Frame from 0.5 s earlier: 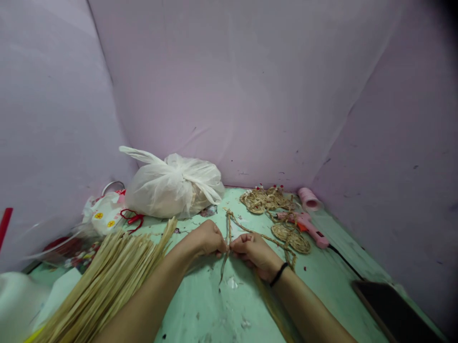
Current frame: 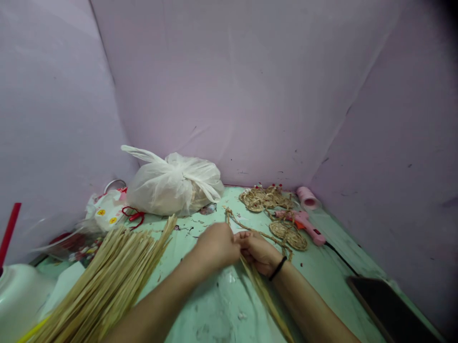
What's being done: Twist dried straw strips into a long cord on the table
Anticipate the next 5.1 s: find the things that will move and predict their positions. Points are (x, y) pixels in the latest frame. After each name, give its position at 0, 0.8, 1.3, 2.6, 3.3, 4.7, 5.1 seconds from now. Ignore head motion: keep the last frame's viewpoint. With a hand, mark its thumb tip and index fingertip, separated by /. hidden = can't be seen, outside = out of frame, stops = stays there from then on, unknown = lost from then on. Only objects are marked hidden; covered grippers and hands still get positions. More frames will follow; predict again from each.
braided straw cord: (229, 223) (229, 237) (229, 237) (228, 236) (227, 235) (228, 234) (230, 233)
dried straw strip: hidden hidden hidden hidden (150, 258) (158, 260) (176, 263)
right hand: (233, 246)/(237, 246) (238, 248)/(237, 253) (232, 238)/(233, 243) (238, 236)/(233, 232) (228, 245)/(234, 250) (229, 245)/(233, 247) (232, 243)/(236, 244)

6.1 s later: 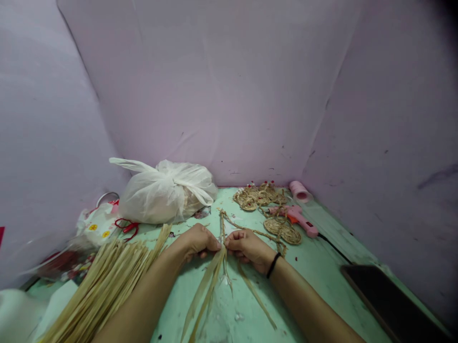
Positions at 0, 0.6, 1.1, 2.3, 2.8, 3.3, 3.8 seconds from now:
dried straw strip: (198, 293) (199, 291) (225, 296) (250, 291) hidden hidden hidden
right hand: (226, 246)/(228, 247) (225, 246)/(228, 247) (227, 248)/(226, 249) (226, 250)/(226, 248) (234, 252)/(233, 258) (228, 253)/(229, 260) (227, 262)/(223, 268)

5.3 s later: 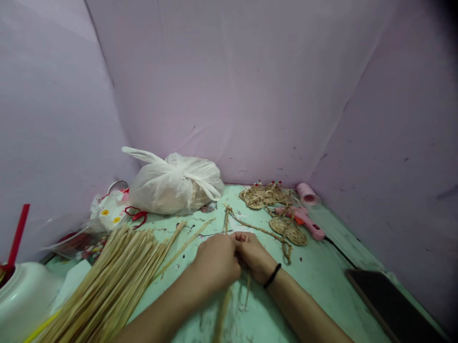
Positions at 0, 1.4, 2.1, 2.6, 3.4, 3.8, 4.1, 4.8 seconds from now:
braided straw cord: (226, 228) (227, 233) stops
right hand: (227, 245)/(230, 247) (233, 251)/(231, 259) (227, 243)/(228, 249) (229, 250)/(233, 255) (230, 250)/(233, 248) (236, 254)/(234, 256) (236, 260)/(234, 268) (230, 252)/(229, 252)

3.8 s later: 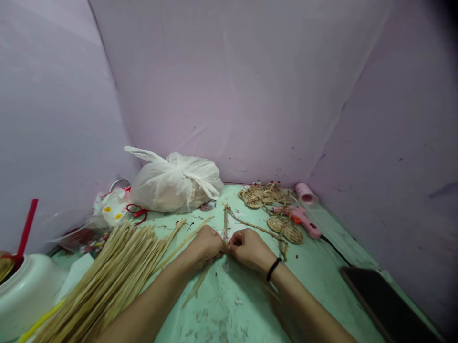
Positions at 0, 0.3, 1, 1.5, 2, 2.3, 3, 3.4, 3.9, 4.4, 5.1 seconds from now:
left hand: (224, 251)/(223, 251) (225, 250)/(222, 251) (224, 252)/(218, 253) (215, 254)/(216, 258) unknown
right hand: (233, 251)/(231, 253) (233, 256)/(231, 264) (226, 248)/(225, 248) (226, 251)/(226, 252) (229, 253)/(229, 251) (228, 249)/(228, 250) (234, 254)/(230, 255) (231, 263)/(228, 270) (227, 251)/(226, 253) (228, 256)/(229, 256) (226, 255)/(229, 254)

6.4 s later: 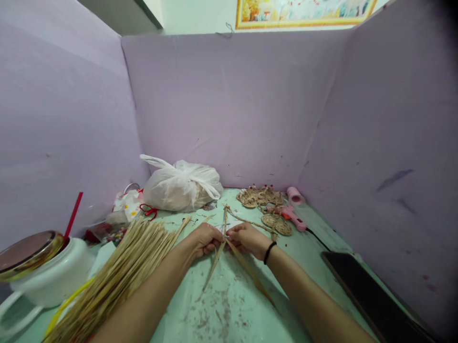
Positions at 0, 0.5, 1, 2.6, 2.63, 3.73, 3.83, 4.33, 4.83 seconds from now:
right hand: (227, 235)/(229, 238) (227, 244)/(228, 244) (226, 243)/(228, 243) (230, 247)/(230, 246) (230, 246)/(230, 246) (232, 250)/(232, 254) (231, 252)/(229, 256) (226, 236)/(227, 240) (226, 246)/(229, 247)

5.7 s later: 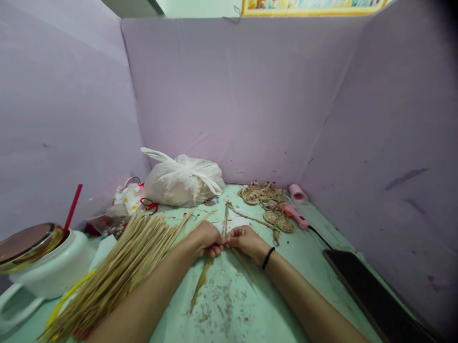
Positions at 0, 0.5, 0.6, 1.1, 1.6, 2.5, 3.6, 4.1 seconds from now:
dried straw strip: (192, 229) (192, 229) (192, 229) (186, 234) (248, 224) (239, 272) (252, 283) (253, 283)
right hand: (228, 243)/(227, 245) (236, 245)/(237, 247) (244, 239)/(246, 240) (209, 212)/(211, 215) (225, 196)/(232, 199) (232, 242)/(234, 246) (231, 240)/(232, 243) (230, 237)/(226, 241)

